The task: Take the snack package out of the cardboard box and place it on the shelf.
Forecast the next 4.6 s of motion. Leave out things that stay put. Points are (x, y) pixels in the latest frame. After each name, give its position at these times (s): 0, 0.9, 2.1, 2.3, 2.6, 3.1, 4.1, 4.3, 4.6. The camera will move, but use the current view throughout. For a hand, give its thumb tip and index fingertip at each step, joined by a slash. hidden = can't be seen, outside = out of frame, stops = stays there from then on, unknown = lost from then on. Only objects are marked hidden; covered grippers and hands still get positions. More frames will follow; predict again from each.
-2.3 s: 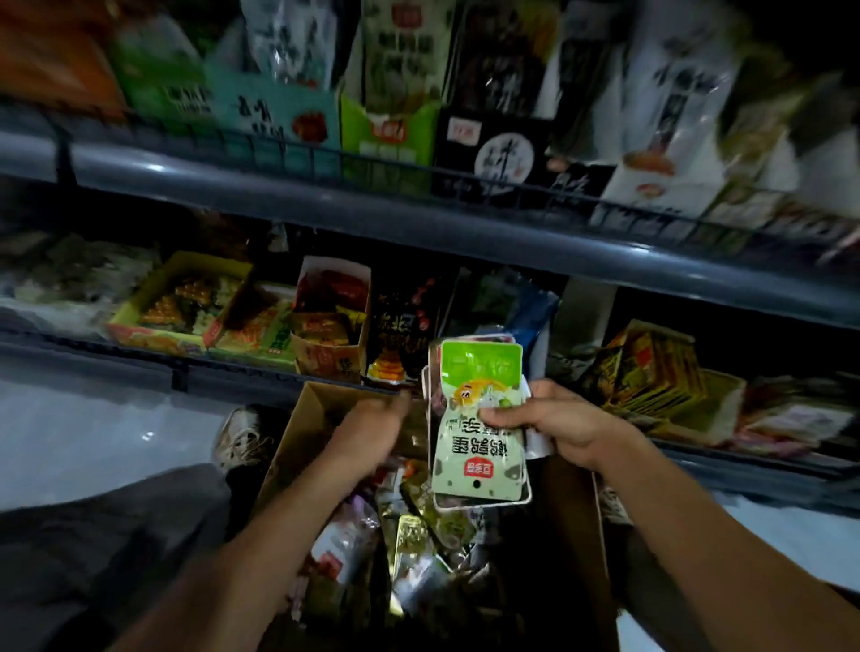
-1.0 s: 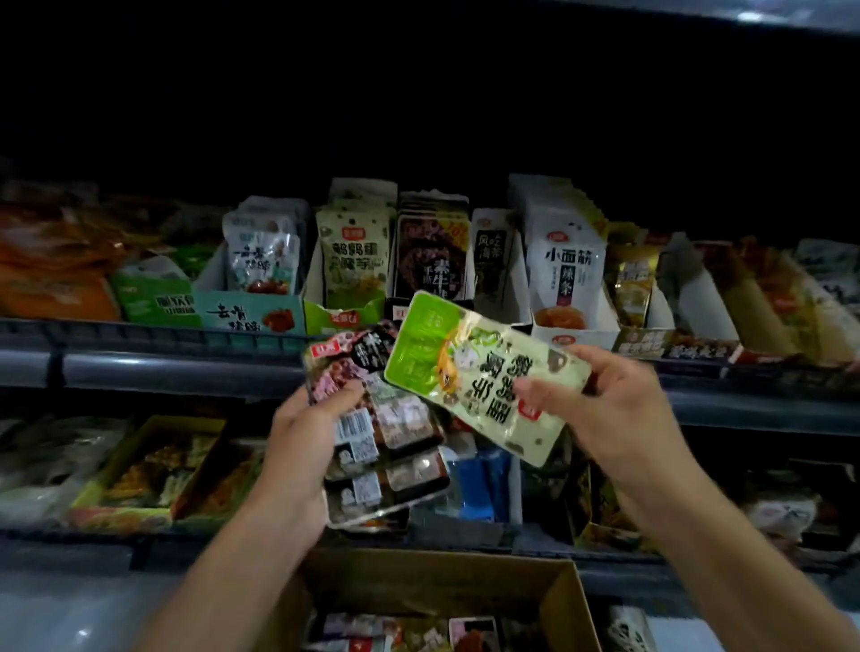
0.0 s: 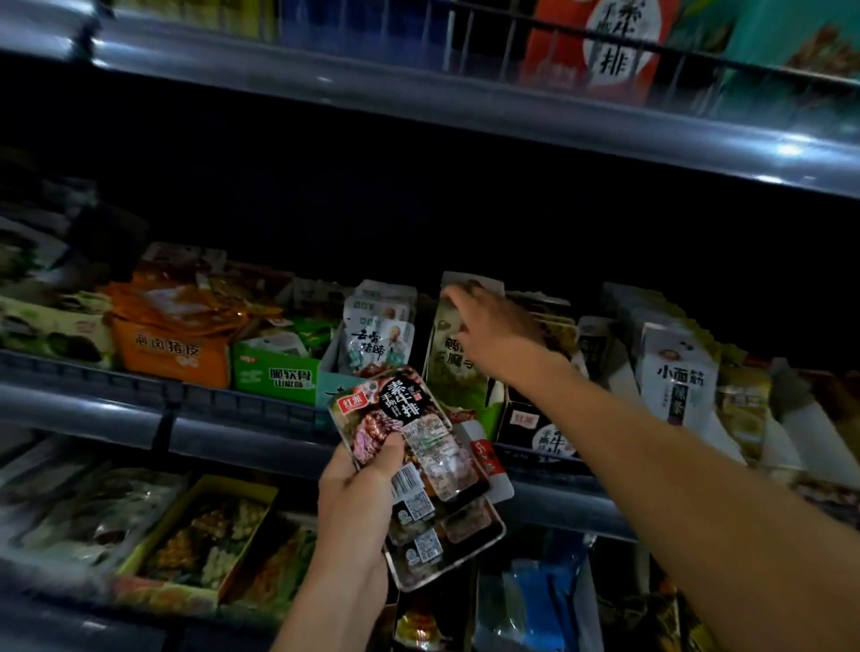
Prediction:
purple and white squid snack packet: (481, 457) (608, 397) outside (850, 426) (801, 452) (801, 452) hidden hidden hidden
pair of dark vegetarian steak packets: (417, 473) (442, 481) (697, 502) (705, 510) (682, 510) (632, 509) (617, 519) (662, 510) (659, 516)
left hand: (402, 432)/(401, 421) (447, 444)/(446, 433) (695, 470)/(704, 459) (703, 475)/(709, 462) (691, 474)/(683, 455) (643, 506)/(632, 459) (543, 492)/(562, 467) (632, 526)/(634, 476) (657, 546)/(616, 455)
right hand: (467, 327)/(444, 293) (636, 410)/(633, 397) outside outside (817, 419)/(826, 427) (675, 492)/(696, 467) (670, 510)/(660, 493) (660, 518)/(634, 503) (664, 511)/(644, 488)

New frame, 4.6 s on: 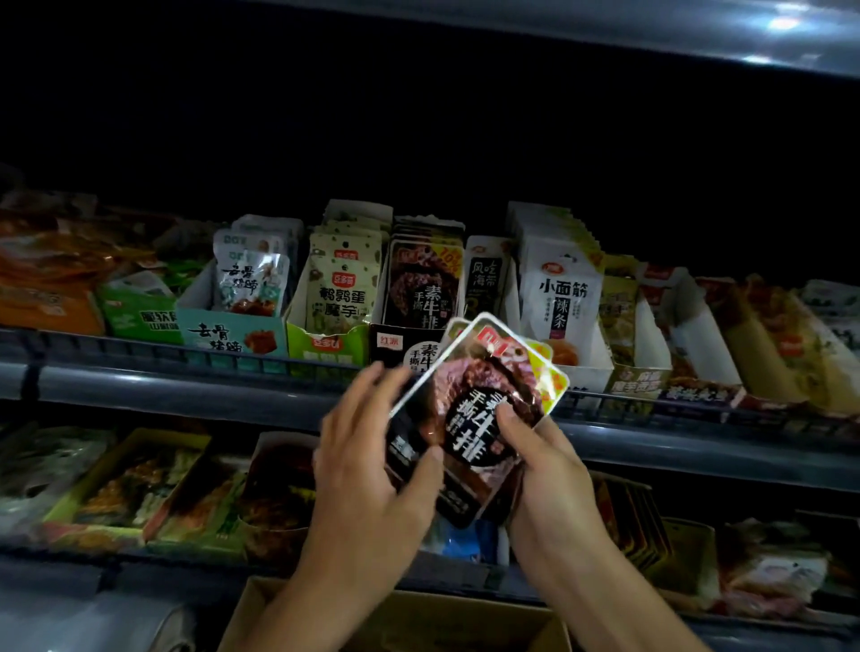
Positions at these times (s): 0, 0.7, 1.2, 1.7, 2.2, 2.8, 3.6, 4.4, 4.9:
pair of dark vegetarian steak packets: (476, 417) (442, 254) (423, 289) stops
bunch of yellow konjac snack packets: hidden hidden hidden hidden hidden outside (451, 596) (450, 553) (441, 567)
gold fish snack packets with orange tops: hidden hidden hidden hidden hidden hidden (422, 577) (464, 499) (452, 529)
left hand: (451, 441)/(425, 359) (373, 365)/(365, 310) (367, 383)/(374, 349) outside outside outside (355, 537)/(370, 557) (453, 559)/(430, 504) (443, 504)/(423, 490)
right hand: (487, 412)/(476, 394) (456, 252)/(464, 234) (446, 280)/(471, 235) outside outside outside (478, 601)/(464, 572) (489, 554)/(480, 519) (492, 573)/(480, 536)

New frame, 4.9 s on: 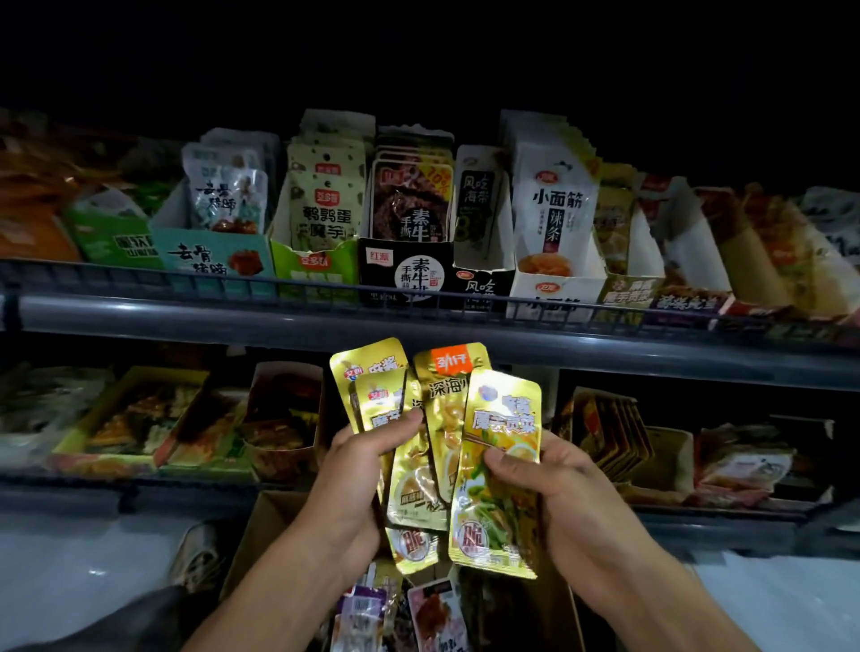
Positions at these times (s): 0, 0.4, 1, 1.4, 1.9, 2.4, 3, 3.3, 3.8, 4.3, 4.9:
bunch of yellow konjac snack packets: (437, 460) (428, 458) (433, 464) (438, 472) (419, 472) (443, 429) (650, 325) (636, 332) (630, 346) (561, 359) (619, 205)
gold fish snack packets with orange tops: (446, 417) (442, 426) (451, 372) (456, 365) (499, 428) (512, 421) (855, 250) (805, 272) (812, 271) stops
left hand: (437, 399)/(418, 398) (432, 429)/(421, 411) (441, 403)/(433, 414) (441, 430)/(434, 424) (422, 423)/(409, 418) (474, 398)/(473, 398) (668, 288)/(669, 284) (655, 297)/(653, 290) (655, 315)/(634, 313) (585, 278)/(559, 310) (609, 304)/(618, 252)
right hand: (485, 461)/(473, 434) (475, 460)/(467, 429) (437, 458)/(448, 430) (496, 427)/(472, 429) (508, 420)/(502, 433) (511, 436)/(529, 380) outside (807, 260)/(833, 241) (647, 341)/(650, 312) (555, 366)/(542, 333) (615, 217)/(634, 187)

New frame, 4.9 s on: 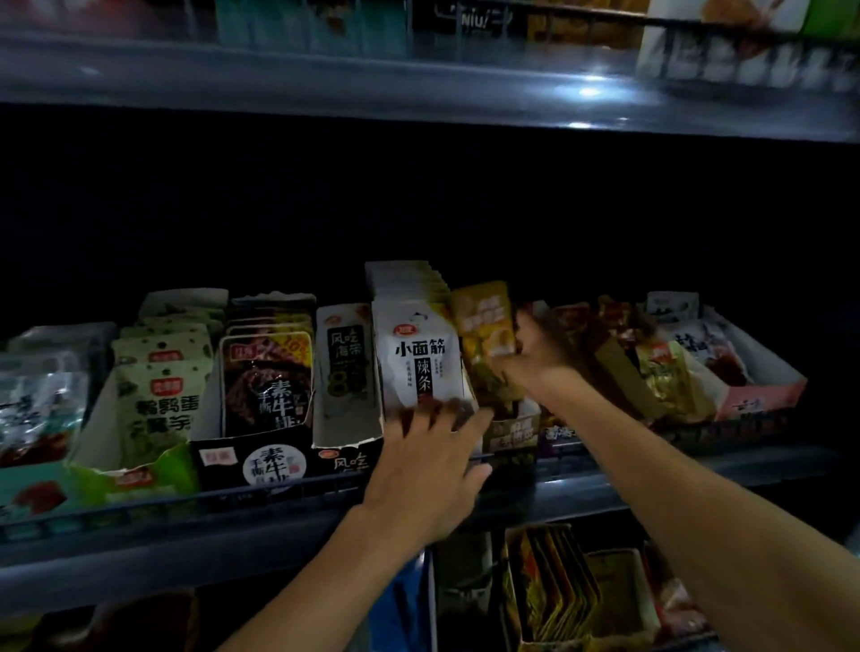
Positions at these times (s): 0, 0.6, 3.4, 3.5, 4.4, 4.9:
bunch of yellow konjac snack packets: (486, 339) (484, 375) stops
left hand: (490, 456)/(488, 395) (459, 516)/(455, 436) outside outside outside outside
right hand: (485, 352)/(496, 320) (516, 422)/(532, 374) unknown

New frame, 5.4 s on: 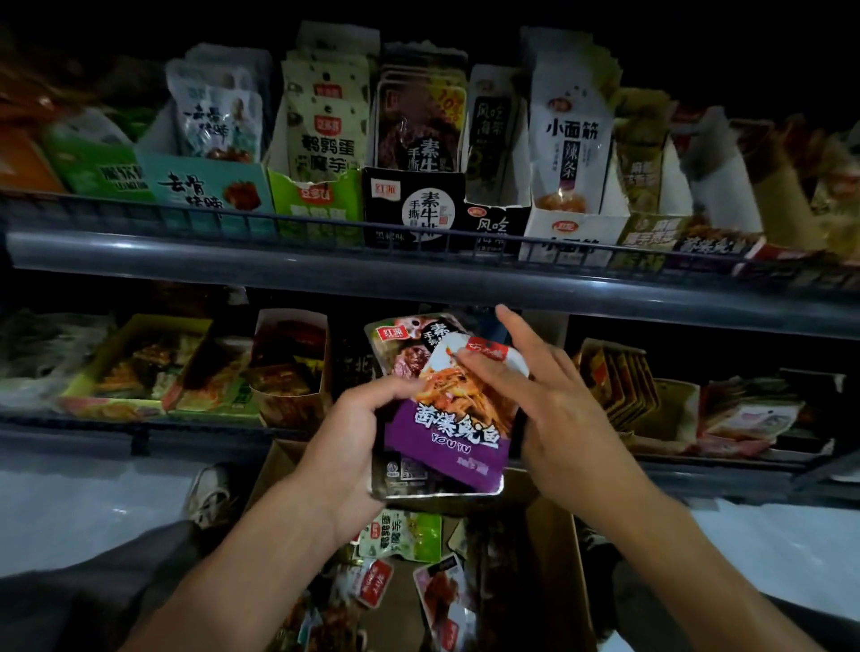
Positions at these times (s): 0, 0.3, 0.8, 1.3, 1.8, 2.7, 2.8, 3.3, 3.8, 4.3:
purple and white squid snack packet: (457, 410) (462, 398) (476, 391) (529, 353) (463, 375) (420, 333) (380, 270) (279, 201) (304, 218) (393, 226)
pair of dark vegetarian steak packets: (417, 397) (408, 369) (426, 420) (448, 407) (442, 438) (508, 348) (524, 289) (419, 104) (404, 126) (404, 126)
left hand: (427, 386)/(450, 390) (429, 373)/(438, 361) (453, 372)/(508, 406) (461, 377)/(467, 381) (421, 358)/(442, 347) (413, 310)/(422, 285) (376, 261)/(385, 240) (279, 188)/(284, 165) (304, 202)/(309, 185) (395, 246)/(402, 238)
right hand: (511, 418)/(460, 354) (495, 384)/(487, 360) (446, 426)/(468, 359) (488, 397)/(483, 367) (480, 387)/(476, 387) (496, 353)/(493, 322) (518, 291)/(511, 257) (424, 125)/(440, 93) (351, 114)/(350, 115) (435, 208)/(446, 184)

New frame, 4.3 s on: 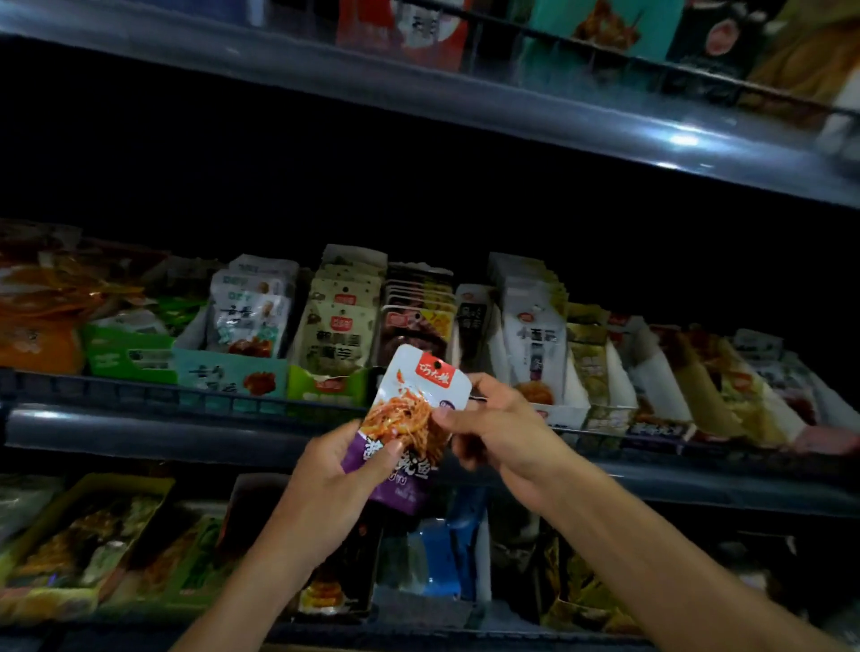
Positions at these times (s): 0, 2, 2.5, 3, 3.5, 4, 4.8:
small white and red snack packet: hidden outside outside outside outside (454, 645) outside
gold foil snack packet: hidden hidden hidden hidden outside (467, 650) outside
white and teal snack packet: hidden hidden hidden hidden hidden outside (383, 640)
left hand: (410, 447)/(415, 440) outside outside outside outside/(348, 651) (392, 591)/(391, 619) outside
right hand: (443, 414)/(450, 390) outside unknown

